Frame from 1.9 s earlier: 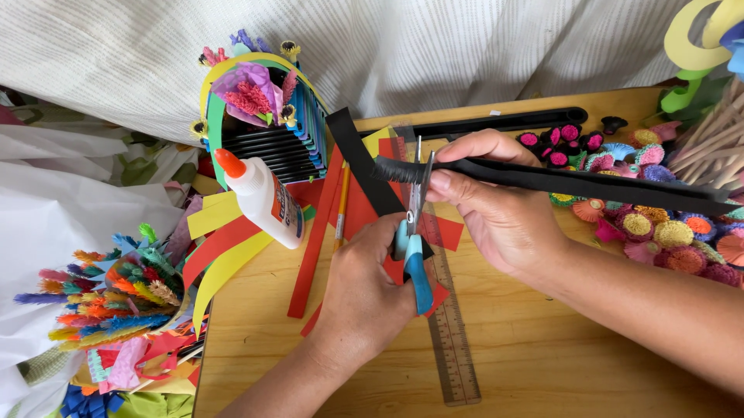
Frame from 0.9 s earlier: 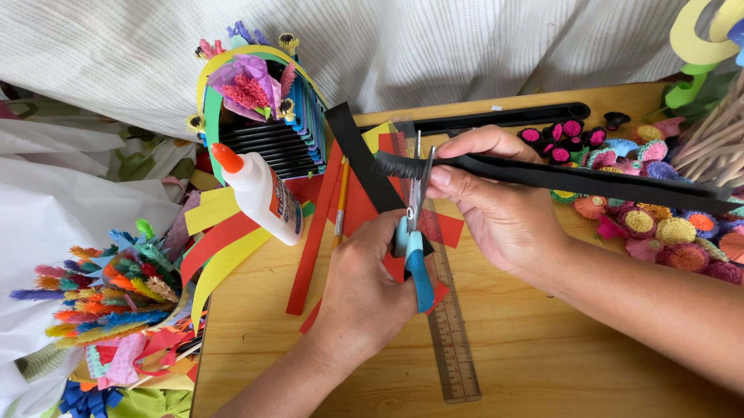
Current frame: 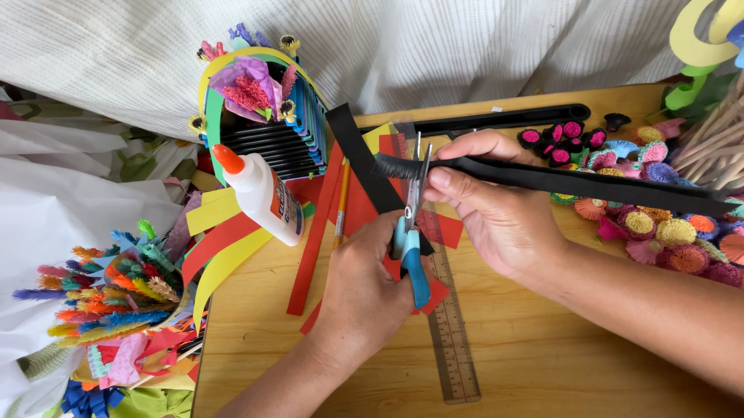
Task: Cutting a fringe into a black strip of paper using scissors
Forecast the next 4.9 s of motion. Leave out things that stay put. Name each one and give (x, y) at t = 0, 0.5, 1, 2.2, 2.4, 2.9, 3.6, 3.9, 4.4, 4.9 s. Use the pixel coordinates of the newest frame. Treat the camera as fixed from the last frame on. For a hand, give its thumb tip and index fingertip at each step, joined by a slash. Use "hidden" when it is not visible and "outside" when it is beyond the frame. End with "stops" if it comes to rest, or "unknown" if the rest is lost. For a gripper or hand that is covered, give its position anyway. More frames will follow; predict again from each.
left hand: (419, 263)/(417, 245) (407, 264)/(414, 249) (412, 260)/(413, 248) (425, 274)/(418, 253) (421, 269)/(422, 249) (425, 267)/(422, 230) (424, 268)/(429, 228) (426, 268)/(429, 227) (425, 265)/(428, 234) (423, 263)/(425, 246)

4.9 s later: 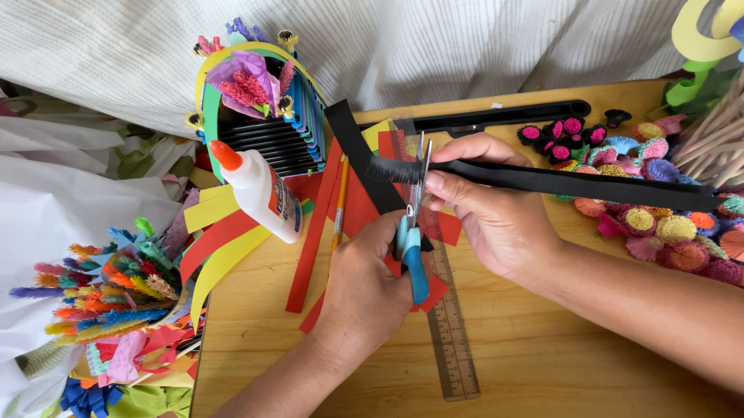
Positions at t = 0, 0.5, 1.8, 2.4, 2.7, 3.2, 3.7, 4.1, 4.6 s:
black paper strip with fringe: (538, 180) (536, 178) (537, 182) (533, 180) (534, 180) (534, 178) (535, 177) (532, 176) (523, 165)
left hand: (422, 259)/(425, 242) (428, 262)/(426, 245) (426, 260)/(414, 261) (429, 265)/(431, 229) (423, 260)/(419, 257) (424, 259)/(423, 249) (421, 258)/(424, 245) (424, 262)/(428, 249) (431, 265)/(432, 244)

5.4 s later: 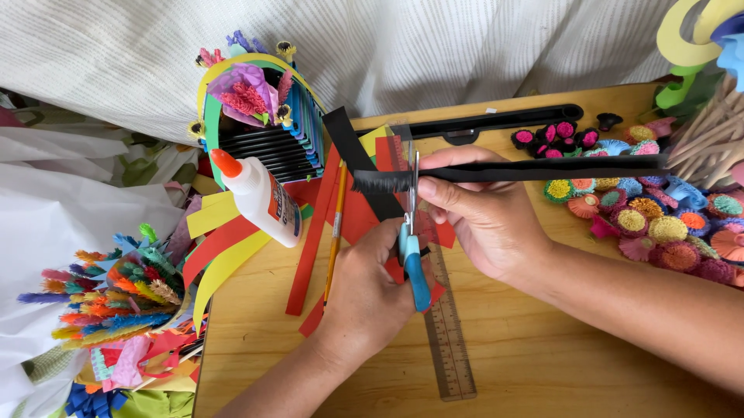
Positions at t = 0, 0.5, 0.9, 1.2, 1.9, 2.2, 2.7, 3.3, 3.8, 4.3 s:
black paper strip with fringe: (509, 171) (509, 172) (506, 173) (511, 173) (506, 174) (506, 169) (500, 165) (497, 165) (482, 161) (482, 160)
left hand: (423, 261)/(431, 235) (423, 264)/(428, 242) (425, 269)/(427, 248) (418, 264)/(415, 255) (423, 267)/(424, 245) (424, 267)/(421, 244) (416, 263)/(413, 257) (425, 265)/(421, 240) (423, 265)/(415, 250) (429, 263)/(420, 242)

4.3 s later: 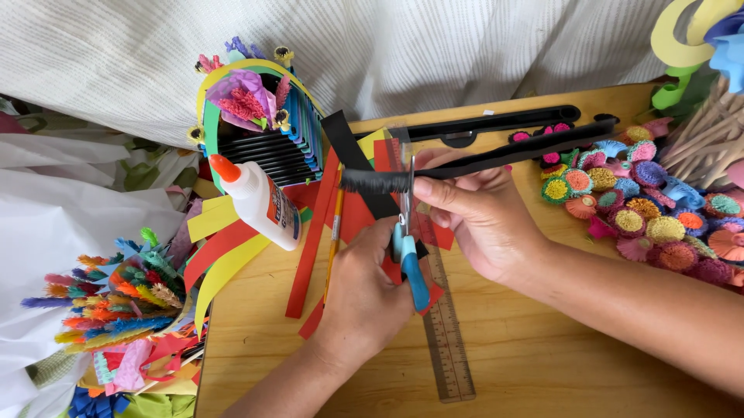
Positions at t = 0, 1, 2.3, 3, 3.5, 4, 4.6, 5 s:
black paper strip with fringe: (479, 161) (473, 166) (472, 166) (468, 167) (471, 165) (471, 164) (463, 169) (466, 168)

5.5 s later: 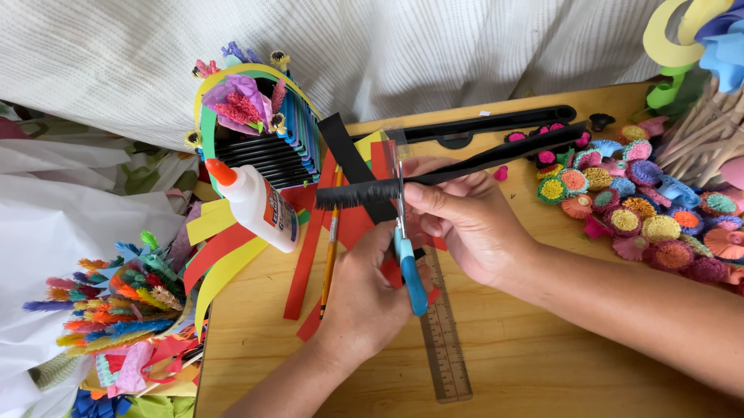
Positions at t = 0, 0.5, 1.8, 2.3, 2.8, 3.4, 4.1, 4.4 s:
left hand: (422, 270)/(427, 238) (426, 269)/(434, 233) (424, 267)/(427, 242) (425, 265)/(423, 250) (425, 262)/(424, 245) (420, 264)/(415, 248) (417, 265)/(421, 241) (419, 269)/(425, 240)

